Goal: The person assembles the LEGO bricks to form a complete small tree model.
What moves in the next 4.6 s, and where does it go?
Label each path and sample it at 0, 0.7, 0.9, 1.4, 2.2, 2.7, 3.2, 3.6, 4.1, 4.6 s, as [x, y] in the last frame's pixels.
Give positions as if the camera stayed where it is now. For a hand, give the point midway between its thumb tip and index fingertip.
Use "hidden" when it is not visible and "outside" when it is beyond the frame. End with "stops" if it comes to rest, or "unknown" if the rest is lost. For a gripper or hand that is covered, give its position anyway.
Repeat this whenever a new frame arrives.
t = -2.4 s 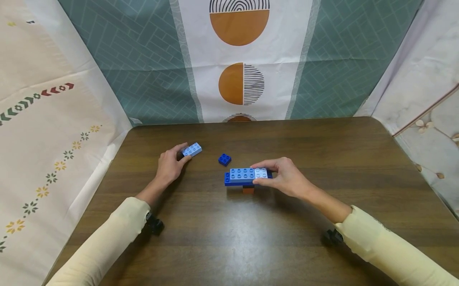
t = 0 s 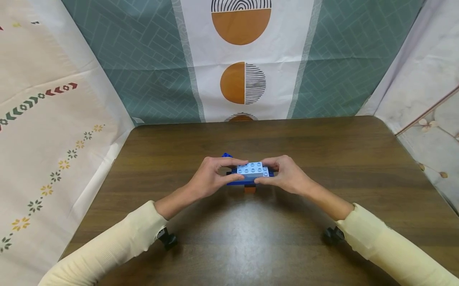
left hand: [244, 172] [244, 172] [244, 172] [243, 170] [240, 165] [221, 152] [225, 157] [225, 157] [224, 158] [227, 152]

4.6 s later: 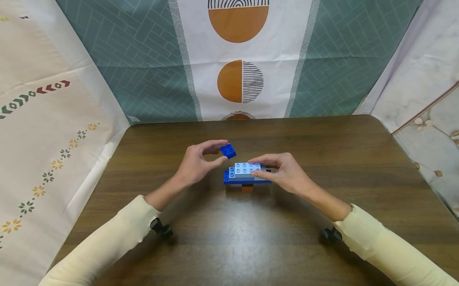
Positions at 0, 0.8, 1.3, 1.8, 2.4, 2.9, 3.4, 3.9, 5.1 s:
light blue 2x4 brick: [247, 169] [247, 169] [247, 169] [247, 169] [247, 169] [247, 169] [247, 169] [247, 169] [247, 150]
small dark blue square brick: [228, 151] [246, 164] [247, 165] [248, 166] [248, 166] [248, 165] [248, 165] [248, 165] [247, 143]
blue LEGO tree with orange trunk: [247, 180] [247, 180] [247, 180] [247, 180] [247, 180] [247, 180] [247, 180] [247, 180] [248, 164]
left hand: [225, 151] [242, 164] [244, 166] [244, 167] [245, 167] [245, 167] [240, 165] [230, 174] [226, 162]
right hand: [249, 168] [250, 169] [251, 169] [250, 166] [250, 166] [250, 167] [255, 170] [265, 177] [267, 162]

